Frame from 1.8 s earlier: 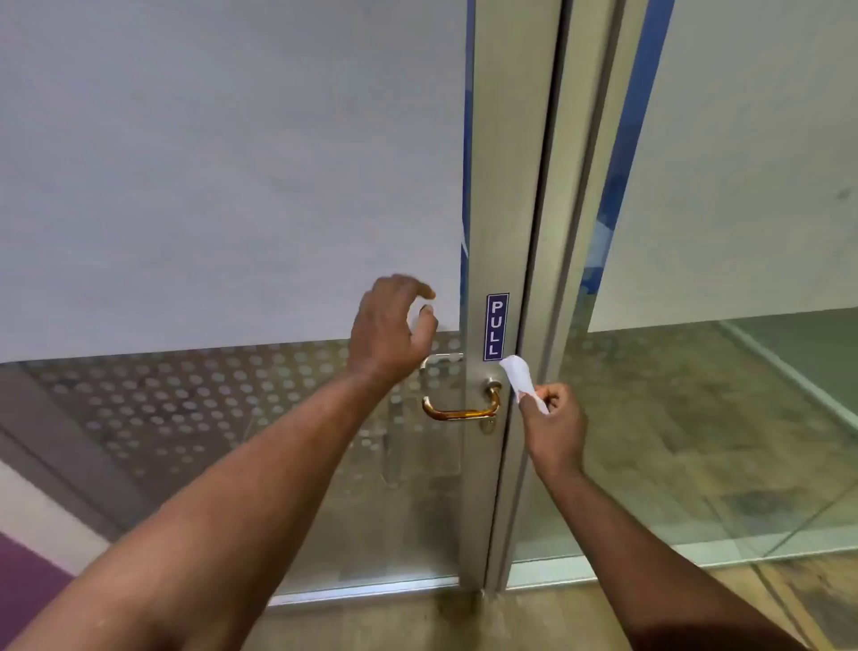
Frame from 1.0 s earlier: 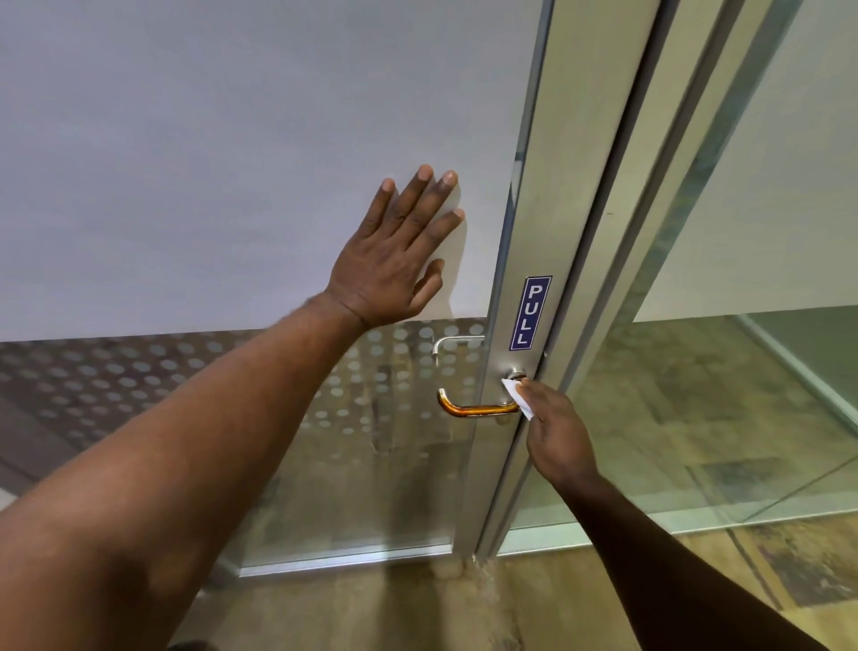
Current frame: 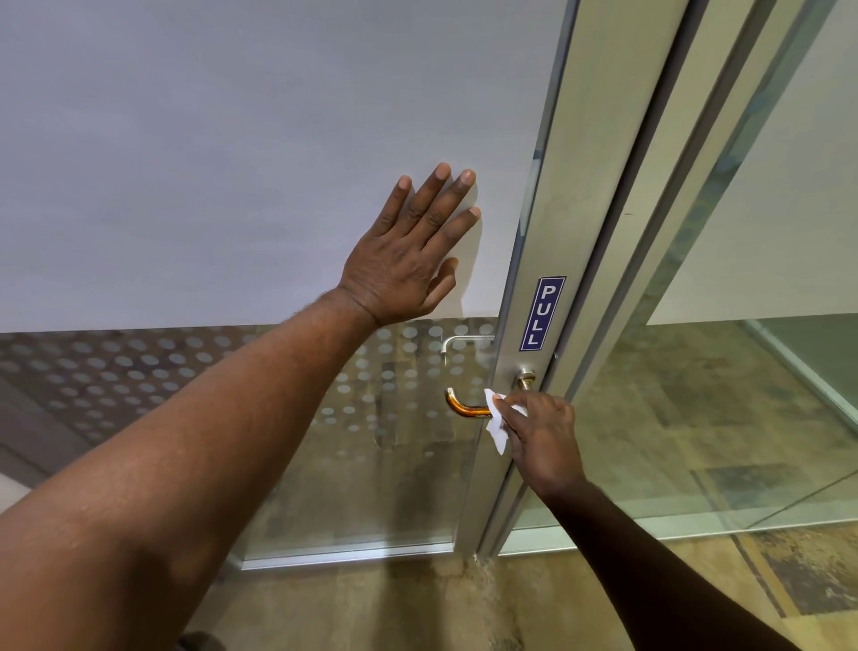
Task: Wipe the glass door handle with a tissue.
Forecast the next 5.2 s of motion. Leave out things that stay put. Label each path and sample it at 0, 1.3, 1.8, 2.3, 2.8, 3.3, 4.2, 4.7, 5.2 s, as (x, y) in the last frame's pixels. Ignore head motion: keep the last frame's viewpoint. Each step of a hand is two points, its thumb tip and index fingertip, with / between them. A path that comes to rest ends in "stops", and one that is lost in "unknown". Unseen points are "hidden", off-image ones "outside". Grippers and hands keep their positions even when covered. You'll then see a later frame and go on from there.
white paper tissue: (497, 420) (491, 380) (524, 400) (544, 383) (524, 380) (524, 381) (518, 395) (517, 396) (555, 381)
left hand: (449, 248)/(469, 188) (487, 361)/(487, 351) (504, 378)/(510, 368) (483, 236)/(498, 193) stops
right hand: (509, 421)/(497, 393) (483, 372)/(497, 372) (531, 402)/(531, 391) (545, 375)/(556, 381) (525, 390)/(513, 382) (526, 391)/(518, 382) (539, 409)/(528, 397) (533, 408)/(523, 395) (558, 394)/(571, 377)

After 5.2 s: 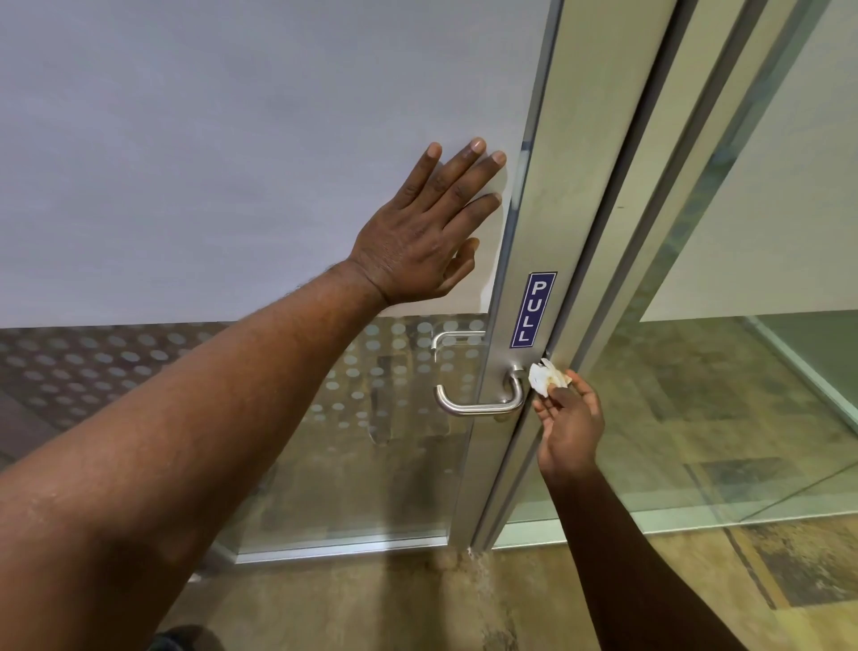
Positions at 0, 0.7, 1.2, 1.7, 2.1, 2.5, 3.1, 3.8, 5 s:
white paper tissue: (547, 378) (516, 378) (527, 378) (512, 388) (516, 386) (515, 375) (512, 373) (513, 381) (528, 393)
right hand: (550, 391)/(563, 375) (516, 375)/(529, 383) (522, 377)/(523, 390) (523, 390)/(510, 384) (522, 388)/(516, 381) (509, 376)/(519, 382) (507, 375)/(520, 364) (507, 374)/(521, 384) (533, 401)/(525, 388)

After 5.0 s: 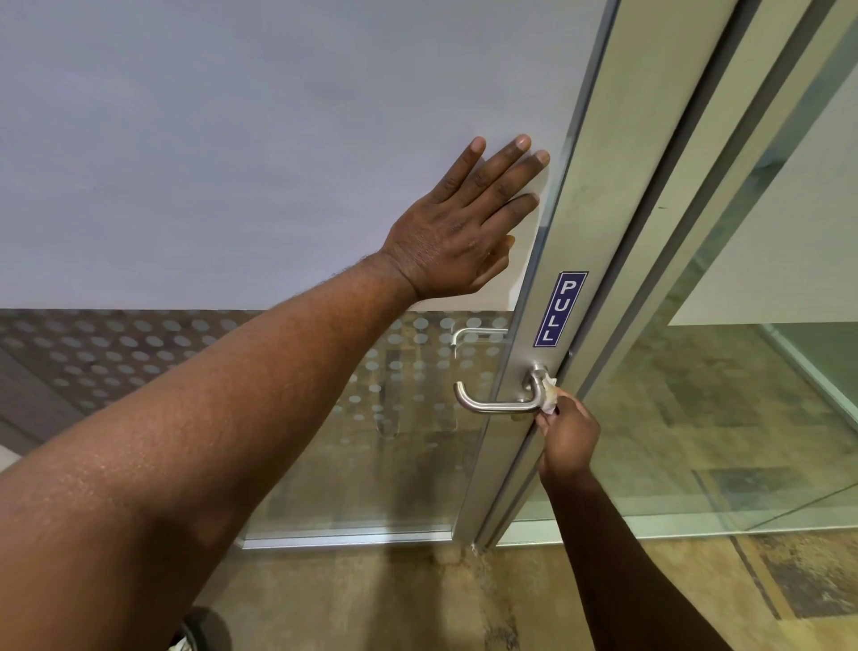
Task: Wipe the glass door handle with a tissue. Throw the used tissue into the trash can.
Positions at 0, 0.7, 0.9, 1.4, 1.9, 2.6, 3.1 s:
white paper tissue: (548, 393) (535, 407) (526, 413) (456, 395) (460, 385) (418, 473) (260, 556)
left hand: (500, 224)/(515, 189) (501, 225)/(514, 190) (503, 225)/(516, 189) (498, 233)/(508, 196) (409, 310)/(413, 270) (409, 484)/(401, 460) (254, 566)/(248, 576)
right hand: (554, 402)/(545, 387) (541, 413)/(546, 398) (532, 421)/(539, 400) (458, 402)/(461, 387) (467, 369)/(468, 375) (421, 476)/(414, 464) (270, 574)/(264, 558)

